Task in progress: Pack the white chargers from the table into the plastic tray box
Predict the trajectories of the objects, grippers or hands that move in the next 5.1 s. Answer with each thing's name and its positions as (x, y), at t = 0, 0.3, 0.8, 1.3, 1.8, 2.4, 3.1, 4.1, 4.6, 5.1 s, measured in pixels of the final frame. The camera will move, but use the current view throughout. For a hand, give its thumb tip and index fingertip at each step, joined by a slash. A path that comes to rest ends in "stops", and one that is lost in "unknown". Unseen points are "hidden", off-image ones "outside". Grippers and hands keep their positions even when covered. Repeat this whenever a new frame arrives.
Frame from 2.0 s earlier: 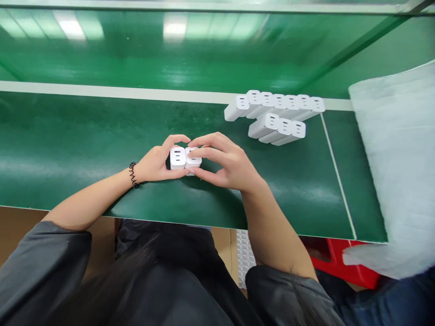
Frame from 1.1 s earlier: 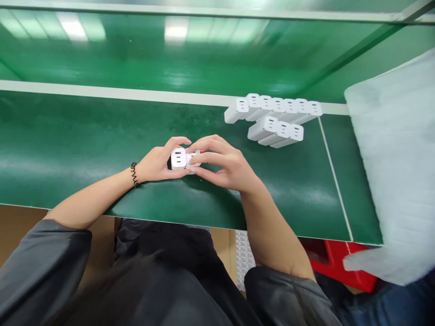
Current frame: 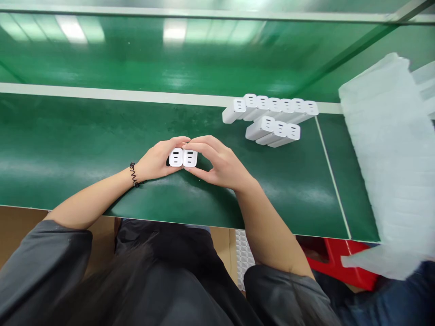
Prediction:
white charger: (190, 158) (190, 157) (190, 157) (190, 158) (191, 156) (191, 156) (244, 122) (242, 119) (240, 119) (233, 119)
pair of white chargers: (268, 129) (268, 129) (268, 129) (268, 129) (268, 129) (268, 129) (268, 129) (267, 122) (260, 123) (251, 125)
left hand: (184, 166)/(191, 142) (186, 169)/(191, 142) (185, 168)/(190, 141) (187, 170)/(193, 142) (187, 170)/(191, 139) (186, 167)/(189, 138) (185, 167)/(187, 131) stops
right hand: (189, 165)/(181, 150) (188, 166)/(181, 149) (188, 166)/(181, 149) (188, 166)/(182, 149) (190, 165)/(184, 147) (189, 166)/(185, 148) (243, 128)/(244, 110) (245, 129)/(264, 107) (240, 125)/(254, 106) (237, 124)/(244, 109)

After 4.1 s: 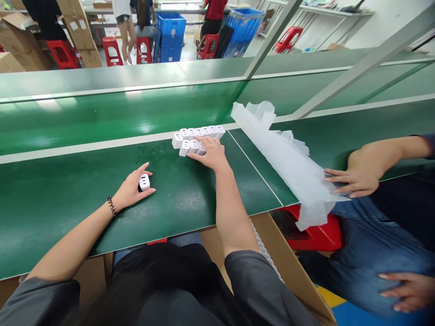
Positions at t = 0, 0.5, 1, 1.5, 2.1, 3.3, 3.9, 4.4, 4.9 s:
white charger: (184, 148) (183, 148) (178, 148) (158, 165) (150, 174) (155, 169) (151, 177) (152, 177) (153, 174)
pair of white chargers: (198, 147) (194, 148) (189, 150) (172, 165) (161, 174) (170, 164) (167, 176) (172, 170) (172, 170)
white charger: (214, 150) (214, 150) (214, 150) (214, 150) (214, 150) (214, 150) (214, 150) (191, 156) (186, 158)
left hand: (154, 189)/(149, 163) (154, 190)/(149, 163) (154, 190)/(149, 163) (155, 190)/(147, 163) (152, 183)/(149, 165) (152, 186)/(149, 165) (152, 187)/(151, 168) (153, 187)/(151, 168) (155, 180)/(158, 163)
right hand: (188, 153)/(194, 138) (183, 151)/(188, 139) (181, 152)/(183, 142) (162, 170)/(160, 157) (154, 178)/(150, 166) (163, 168)/(160, 158) (159, 183)/(153, 172) (186, 153)/(183, 143) (191, 167)/(183, 156)

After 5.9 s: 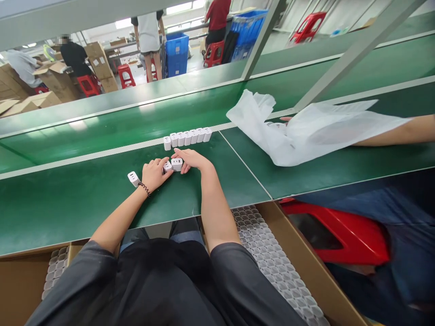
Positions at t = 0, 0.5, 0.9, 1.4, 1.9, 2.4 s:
pair of white chargers: (167, 167) (167, 167) (172, 165) (171, 164) (169, 165) (179, 156)
white charger: (177, 164) (177, 165) (180, 166) (180, 162) (177, 158) (188, 152)
left hand: (171, 171)/(168, 159) (170, 171)/(169, 158) (174, 169)/(173, 157) (174, 169)/(173, 157) (174, 168)/(172, 156) (181, 162)/(180, 149)
right hand: (173, 148)/(172, 159) (180, 160)/(171, 158) (179, 159)/(172, 152) (180, 170)/(174, 160) (180, 163)/(173, 155) (187, 160)/(184, 149)

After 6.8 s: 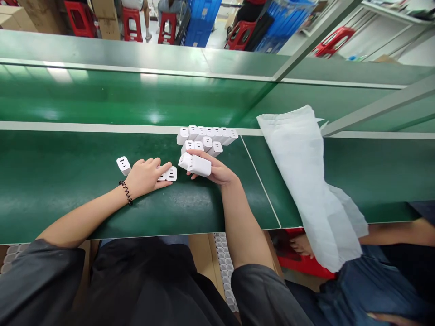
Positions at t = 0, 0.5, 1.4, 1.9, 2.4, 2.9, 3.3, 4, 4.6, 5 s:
pair of white chargers: hidden (152, 177) (146, 172) (146, 172) (146, 172) (146, 172) (146, 172) (150, 174) (146, 177) (135, 186)
pair of white chargers: (167, 174) (166, 175) (166, 175) (166, 175) (166, 175) (166, 175) (166, 175) (167, 176) (173, 184) (182, 199)
white charger: (185, 161) (185, 170) (162, 192) (158, 204) (158, 205) (152, 207) (147, 207) stops
white charger: (200, 166) (198, 176) (198, 174) (187, 185) (174, 205) (165, 209) (159, 211) stops
left hand: (171, 181)/(168, 166) (164, 187)/(165, 161) (162, 198)/(166, 185) (156, 213)/(165, 194) (159, 224)/(169, 192) (153, 214)/(173, 190) (152, 220)/(168, 189) (153, 182)/(155, 171) (148, 185)/(148, 173) (138, 194)/(137, 182)
right hand: (196, 167)/(186, 153) (194, 172)/(181, 161) (199, 172)/(186, 163) (199, 195)/(189, 179) (172, 219)/(172, 196) (161, 221)/(162, 203) (153, 227)/(157, 202) (166, 185)/(156, 170) (175, 194)/(160, 175) (179, 201)/(183, 182)

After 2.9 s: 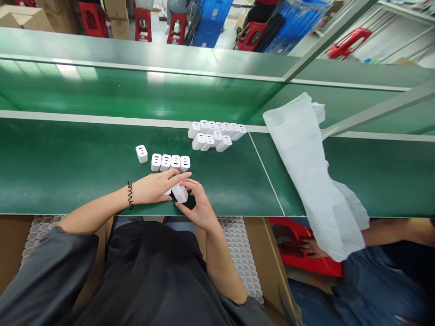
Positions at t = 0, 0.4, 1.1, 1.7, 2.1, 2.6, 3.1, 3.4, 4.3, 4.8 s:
pair of white chargers: (161, 162) (161, 162) (165, 163) (161, 166) (151, 173) (143, 184) (144, 184) (148, 186) (155, 188) (159, 165)
pair of white chargers: (181, 163) (181, 163) (182, 164) (188, 171) (196, 185) (193, 189) (193, 190) (194, 191) (188, 196) (188, 164)
white charger: (167, 191) (164, 190) (162, 188) (162, 188) (162, 188) (162, 188) (162, 188) (163, 185) (165, 187) (167, 164)
white charger: (179, 192) (176, 193) (174, 194) (174, 194) (174, 194) (174, 194) (174, 194) (174, 194) (177, 193) (178, 164)
left hand: (170, 195)/(190, 174) (171, 199)/(186, 172) (170, 168)/(171, 158) (165, 170)/(165, 160) (156, 177)/(155, 167) (153, 197)/(147, 169) (150, 195)/(146, 168) (156, 193)/(156, 170) (172, 197)/(167, 179) (174, 171)/(167, 159)
right hand: (177, 202)/(179, 185) (170, 206)/(176, 183) (182, 170)/(173, 157) (190, 178)/(177, 161) (194, 184)/(197, 169) (191, 200)/(198, 180) (192, 201)/(190, 177) (188, 201)/(185, 184) (175, 204)/(173, 185) (176, 171)/(176, 158)

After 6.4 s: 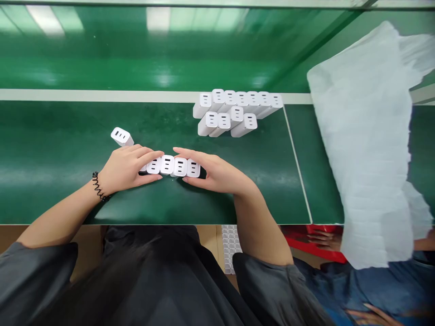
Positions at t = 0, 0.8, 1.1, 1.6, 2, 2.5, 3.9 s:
pair of white chargers: (141, 168) (135, 166) (130, 165) (130, 166) (131, 166) (134, 166) (149, 179)
pair of white chargers: (187, 168) (184, 170) (184, 170) (182, 171) (182, 170) (183, 170) (219, 145)
white charger: (154, 166) (151, 166) (150, 167) (150, 168) (150, 167) (151, 167) (171, 183)
white charger: (167, 165) (165, 167) (164, 168) (165, 168) (165, 167) (165, 167) (187, 183)
left hand: (161, 176)/(161, 155) (152, 182)/(157, 152) (137, 186)/(148, 151) (120, 182)/(142, 154) (128, 182)/(145, 153) (137, 174)/(150, 152) (151, 181)/(149, 139)
right hand: (185, 178)/(172, 150) (185, 186)/(172, 151) (183, 183)/(170, 155) (181, 178)/(171, 158) (182, 177)/(171, 159) (182, 178)/(170, 159) (215, 156)/(221, 132)

